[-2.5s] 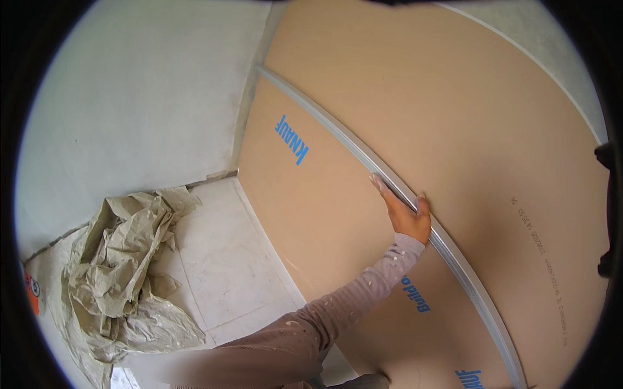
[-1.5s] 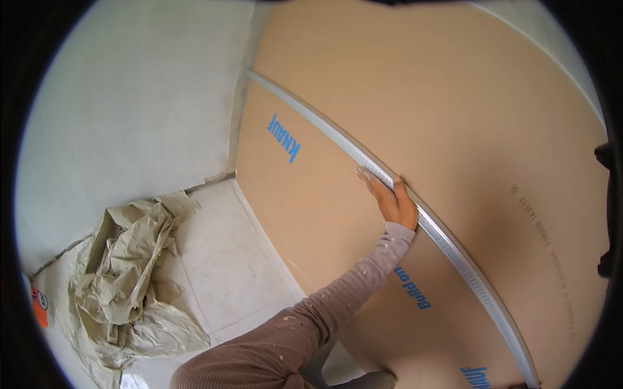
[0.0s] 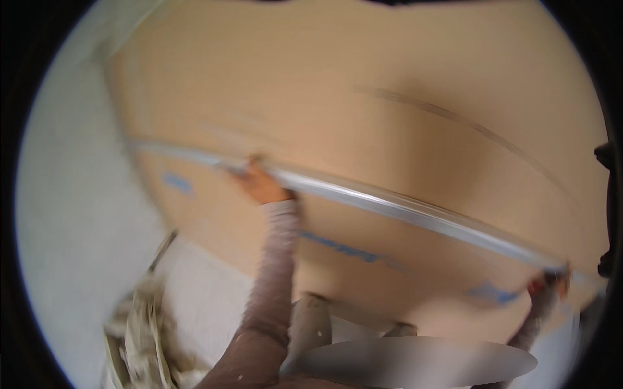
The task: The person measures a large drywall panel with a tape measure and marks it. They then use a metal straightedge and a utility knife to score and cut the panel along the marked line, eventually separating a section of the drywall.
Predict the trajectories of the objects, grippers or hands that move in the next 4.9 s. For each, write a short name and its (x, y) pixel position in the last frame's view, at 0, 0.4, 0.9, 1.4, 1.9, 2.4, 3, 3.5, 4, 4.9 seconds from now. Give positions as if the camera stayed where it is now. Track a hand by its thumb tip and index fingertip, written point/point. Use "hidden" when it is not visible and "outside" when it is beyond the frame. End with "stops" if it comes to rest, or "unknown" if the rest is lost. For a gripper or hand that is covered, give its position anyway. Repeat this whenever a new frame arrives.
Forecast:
long metal straightedge: (378, 201) (466, 257) (476, 251) (484, 247) (484, 252) (474, 259) (475, 253) (478, 247) (480, 245) (484, 243)
red utility knife: (541, 282) (529, 288) (528, 285) (525, 282) (523, 286) (511, 290) (515, 289) (521, 283) (524, 282) (527, 280)
left hand: (252, 160)/(225, 163) (185, 187)/(171, 191) (178, 181)/(163, 184) (180, 176)/(162, 184) (183, 179)/(163, 186) (183, 183)/(163, 189) (185, 179)/(167, 184) (193, 162)/(173, 168) (191, 156)/(171, 163) (180, 170)/(162, 179)
right hand: (565, 262)/(559, 262) (559, 266)/(552, 270) (557, 264)/(550, 270) (550, 260)/(546, 269) (546, 264)/(541, 273) (534, 270)/(533, 279) (536, 269)/(528, 277) (536, 267)/(534, 276) (539, 266)/(538, 274) (544, 261)/(544, 266)

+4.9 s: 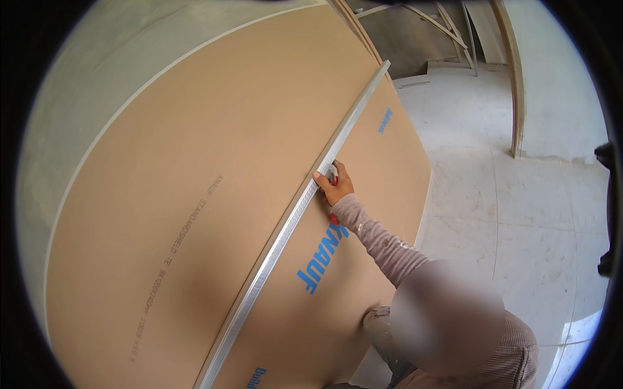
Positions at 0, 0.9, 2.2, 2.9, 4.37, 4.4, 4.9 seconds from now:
long metal straightedge: (278, 243) (267, 266) (219, 354) (224, 345) (232, 327) (232, 328) (258, 286)
red utility knife: (334, 191) (336, 197) (349, 186) (353, 175) (349, 193) (349, 194) (347, 200)
right hand: (314, 175)/(330, 164) (315, 170)/(328, 165) (333, 156)/(335, 157) (332, 143)/(340, 146) (328, 155)/(338, 160) (328, 155)/(337, 160) (326, 161)/(335, 165)

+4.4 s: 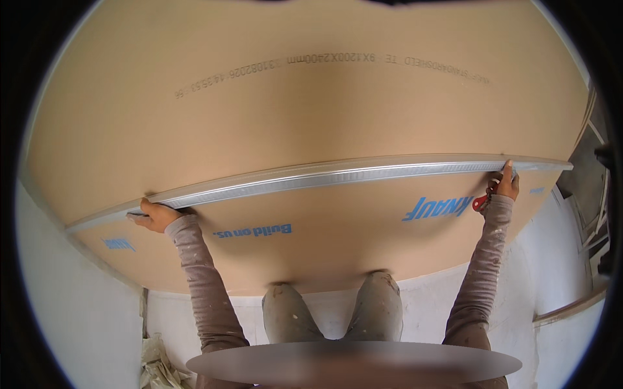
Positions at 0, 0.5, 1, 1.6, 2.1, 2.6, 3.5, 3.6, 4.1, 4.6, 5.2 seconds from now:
long metal straightedge: (327, 173) (383, 167) (418, 165) (414, 163) (379, 169) (327, 175) (276, 177) (275, 177) (285, 177) (328, 177) (322, 174)
red utility knife: (487, 195) (483, 197) (487, 194) (487, 194) (485, 198) (488, 198) (491, 193) (491, 192) (492, 191) (493, 196) (453, 263)
left hand: (141, 197)/(132, 208) (138, 195)/(132, 202) (140, 195)/(131, 213) (138, 196)/(129, 211) (146, 192)/(139, 193) (140, 200)/(132, 208) (150, 197)/(137, 212) (150, 198)/(137, 212) (148, 202)/(139, 214) (311, 191)/(209, 197) (314, 180)/(209, 200)
right hand: (511, 161)/(506, 169) (505, 161)/(502, 170) (505, 159)/(500, 167) (505, 159)/(501, 167) (505, 164)/(502, 171) (512, 162)/(505, 171) (512, 159)/(505, 167) (513, 159)/(506, 167) (515, 163)/(508, 165) (517, 161)/(510, 171) (472, 242)/(461, 249)

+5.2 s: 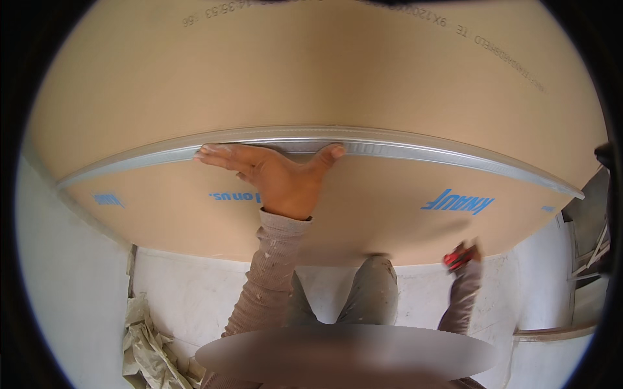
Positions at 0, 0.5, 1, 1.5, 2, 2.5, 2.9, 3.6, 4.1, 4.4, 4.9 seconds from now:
long metal straightedge: (350, 141) (363, 142) (353, 141) (335, 141) (237, 136) hidden hidden hidden hidden hidden (334, 153)
red utility knife: (455, 259) (411, 294) (447, 257) (447, 238) (193, 160) (109, 164) (118, 164) (191, 152) (249, 151) (291, 151) (372, 160)
left hand: (339, 147)/(211, 156) (331, 151)/(209, 150) (336, 152)/(216, 150) (353, 154)/(222, 151) (325, 130)/(272, 137) unknown
right hand: (477, 241)/(464, 246) (418, 288)/(414, 287) (444, 266)/(451, 247) (456, 261)/(438, 241) (222, 169)/(199, 148) (123, 165)/(123, 153) (138, 170)/(138, 158) (225, 161)/(214, 138) (272, 166)/(279, 144) (329, 167)/(320, 144) (395, 174)/(393, 155)

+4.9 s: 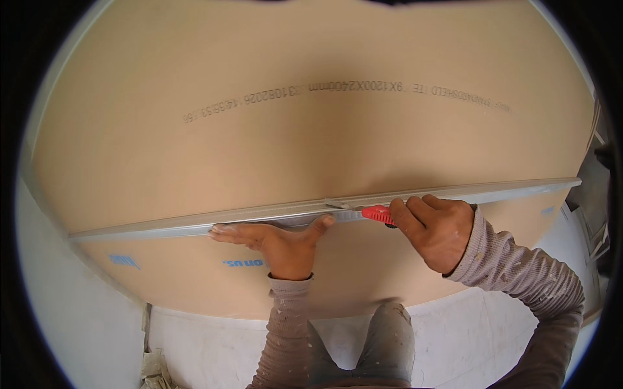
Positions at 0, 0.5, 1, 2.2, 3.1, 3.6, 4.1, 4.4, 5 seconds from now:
long metal straightedge: (336, 209) (344, 196) (330, 174) (405, 160) (471, 165) (441, 169) (401, 171) (395, 175) (424, 181)
red utility knife: (379, 213) (451, 195) (486, 166) (520, 163) (532, 166) (549, 166) (462, 165) (455, 167) (482, 174)
left hand: (326, 216)/(221, 231) (308, 207)/(196, 229) (278, 189)/(173, 214) (186, 198)/(146, 204) (496, 163)/(472, 168) (511, 167)/(476, 170) (506, 218)/(497, 204) (505, 219)/(499, 207) (474, 177)/(453, 176)
right hand: (410, 226)/(403, 204) (479, 208)/(473, 183) (511, 182)/(502, 161) (510, 158)/(528, 157) (521, 163)/(535, 162) (537, 171)/(544, 157) (477, 172)/(467, 154) (474, 176)/(465, 157) (495, 182)/(490, 168)

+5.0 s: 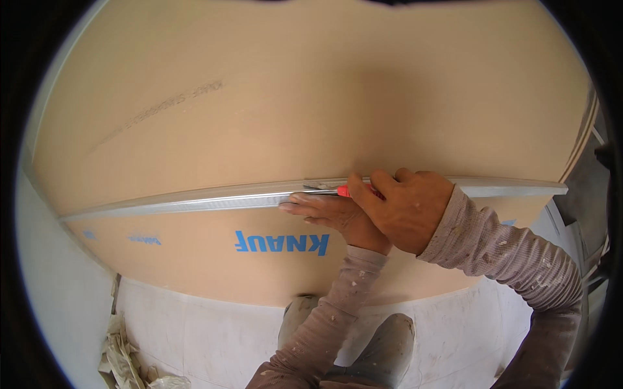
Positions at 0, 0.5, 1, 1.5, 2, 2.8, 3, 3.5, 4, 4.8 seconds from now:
long metal straightedge: (255, 195) (287, 197) (302, 202) (312, 195) (316, 193) (311, 195) (311, 196) (306, 194) (299, 195) (295, 197)
red utility knife: (347, 191) (428, 194) (477, 197) (555, 191) (543, 198) (539, 196) (537, 196) (532, 198) (515, 203) (449, 220)
left hand: (380, 189)/(307, 190) (383, 196)/(282, 200) (368, 202)/(277, 207) (368, 198)/(279, 202) (371, 197)/(282, 199) (380, 201)/(294, 198) (381, 201)/(295, 199) (381, 197)/(293, 198) (385, 196)/(292, 197) (392, 198)/(294, 199)
right hand: (383, 207)/(368, 179) (455, 208)/(442, 185) (492, 209)/(484, 191) (546, 201)/(547, 194) (545, 188)/(541, 191) (542, 184)/(538, 189) (541, 184)/(537, 189) (534, 186)/(530, 190) (515, 190)/(512, 194) (448, 200)/(443, 210)

